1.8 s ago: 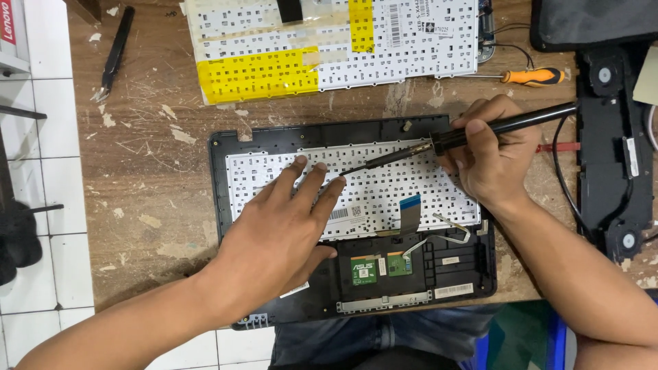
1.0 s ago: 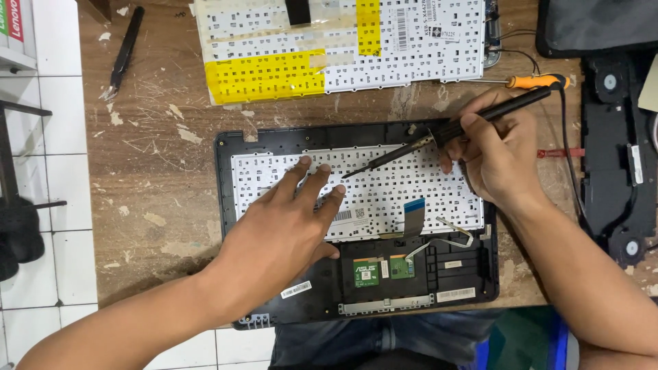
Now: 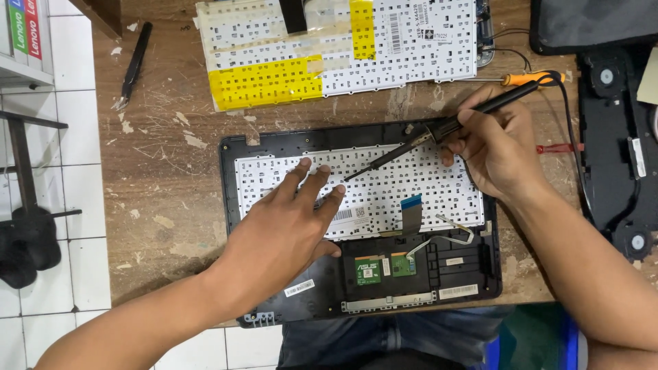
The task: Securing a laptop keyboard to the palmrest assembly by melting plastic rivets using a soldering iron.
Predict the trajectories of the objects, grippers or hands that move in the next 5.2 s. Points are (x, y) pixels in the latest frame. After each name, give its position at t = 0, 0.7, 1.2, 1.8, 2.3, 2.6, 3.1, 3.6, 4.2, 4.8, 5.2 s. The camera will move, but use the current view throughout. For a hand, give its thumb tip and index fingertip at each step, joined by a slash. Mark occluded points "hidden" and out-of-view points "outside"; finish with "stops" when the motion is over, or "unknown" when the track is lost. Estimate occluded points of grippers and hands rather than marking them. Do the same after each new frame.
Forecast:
black soldering iron: (440, 129) (439, 130) (448, 138) (436, 141) (435, 144) (435, 147) (440, 144) (457, 133) (451, 131) (444, 133) (443, 133)
left hand: (334, 256)/(335, 188) (335, 255)/(335, 187) (337, 245)/(336, 189) (333, 236)/(335, 186) (329, 237)/(330, 196) (328, 237)/(335, 193) (330, 239)/(338, 189) (320, 235)/(336, 194) (307, 233)/(333, 198) (327, 237)/(336, 195) (323, 237)/(336, 195)
right hand: (458, 114)/(467, 120) (457, 117)/(466, 120) (466, 123)/(470, 125) (451, 127)/(466, 122) (449, 134)/(464, 127) (451, 138)/(467, 128) (461, 131)/(476, 125) (482, 115)/(494, 112) (475, 111)/(484, 112) (465, 113)/(478, 113) (464, 114)/(476, 116)

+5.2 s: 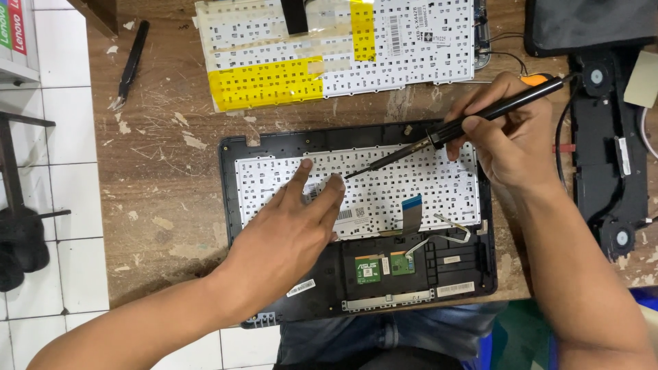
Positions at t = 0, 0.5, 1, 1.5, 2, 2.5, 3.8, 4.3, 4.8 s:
black soldering iron: (443, 135) (445, 132) (442, 134) (442, 134) (443, 133) (449, 132) (462, 121) stops
left hand: (324, 237)/(337, 195) (316, 236)/(336, 197) (327, 234)/(335, 196) (328, 235)/(335, 193) (322, 234)/(334, 194) (329, 235)/(337, 191) (341, 243)/(338, 185) (338, 220)/(329, 178) (336, 219)/(335, 174)
right hand: (463, 116)/(475, 118) (468, 113)/(478, 116) (463, 116)/(474, 116) (460, 116)/(470, 119) (462, 115)/(470, 119) (469, 114)/(476, 116) (482, 101)/(492, 105) (476, 105)/(484, 104) (480, 104)/(484, 101)

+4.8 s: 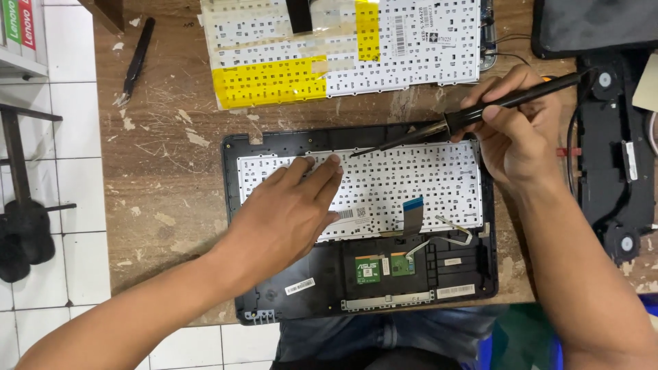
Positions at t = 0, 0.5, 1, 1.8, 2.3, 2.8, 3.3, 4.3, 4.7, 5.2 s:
black soldering iron: (462, 120) (450, 124) (448, 126) (449, 127) (458, 124) (451, 125) (451, 128) (487, 115) (489, 122) (465, 139)
left hand: (337, 218)/(337, 174) (337, 216)/(337, 174) (337, 217)/(337, 174) (336, 215)/(337, 174) (337, 216)/(337, 174) (337, 215)/(337, 173) (338, 216)/(337, 174) (346, 222)/(364, 172) (345, 224)/(359, 175) (335, 223)/(341, 206)
right hand: (484, 107)/(489, 103) (475, 113)/(481, 107) (468, 116)/(477, 110) (471, 111)/(478, 113) (481, 104)/(486, 110) (473, 108)/(480, 111) (476, 110)/(481, 112) (513, 93)/(516, 100) (512, 102)/(516, 108) (487, 116)/(490, 126)

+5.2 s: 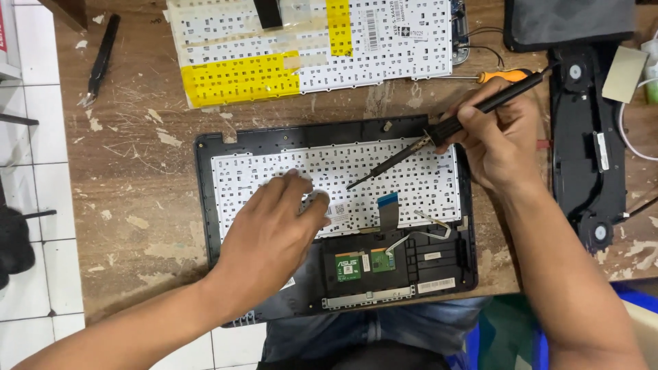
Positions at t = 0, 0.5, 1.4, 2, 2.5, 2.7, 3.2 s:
black soldering iron: (441, 132) (419, 148) (411, 145) (413, 145) (413, 145) (411, 146) (417, 141)
left hand: (315, 220)/(319, 202) (353, 270)/(327, 219) (368, 272)/(331, 217) (364, 268)/(331, 216) stops
right hand: (461, 109)/(465, 118) (435, 125)/(443, 133) (425, 126)/(430, 130) (426, 126)/(429, 130) (426, 127)/(430, 133) (424, 129)/(425, 134) (431, 125)/(431, 126)

